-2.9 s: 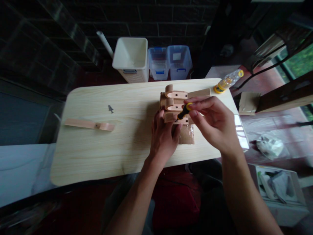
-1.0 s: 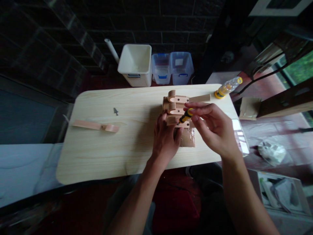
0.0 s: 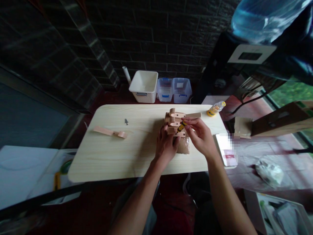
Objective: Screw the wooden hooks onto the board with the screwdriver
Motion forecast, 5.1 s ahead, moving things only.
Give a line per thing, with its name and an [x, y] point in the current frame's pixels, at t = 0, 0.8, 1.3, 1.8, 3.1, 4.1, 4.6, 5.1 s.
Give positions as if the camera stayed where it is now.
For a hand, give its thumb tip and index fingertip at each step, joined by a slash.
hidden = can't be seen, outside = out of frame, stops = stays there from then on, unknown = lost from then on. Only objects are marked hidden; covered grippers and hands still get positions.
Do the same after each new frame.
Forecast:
yellow and black screwdriver: [181, 127] [182, 133] [183, 129] [181, 127] [182, 126] stops
right hand: [186, 126]/[184, 125] [189, 132]/[186, 129] [188, 131]/[186, 130] [185, 130]/[183, 128] [186, 127]/[184, 127] [188, 125]/[185, 124] [185, 127]/[184, 126] [186, 128]/[184, 126]

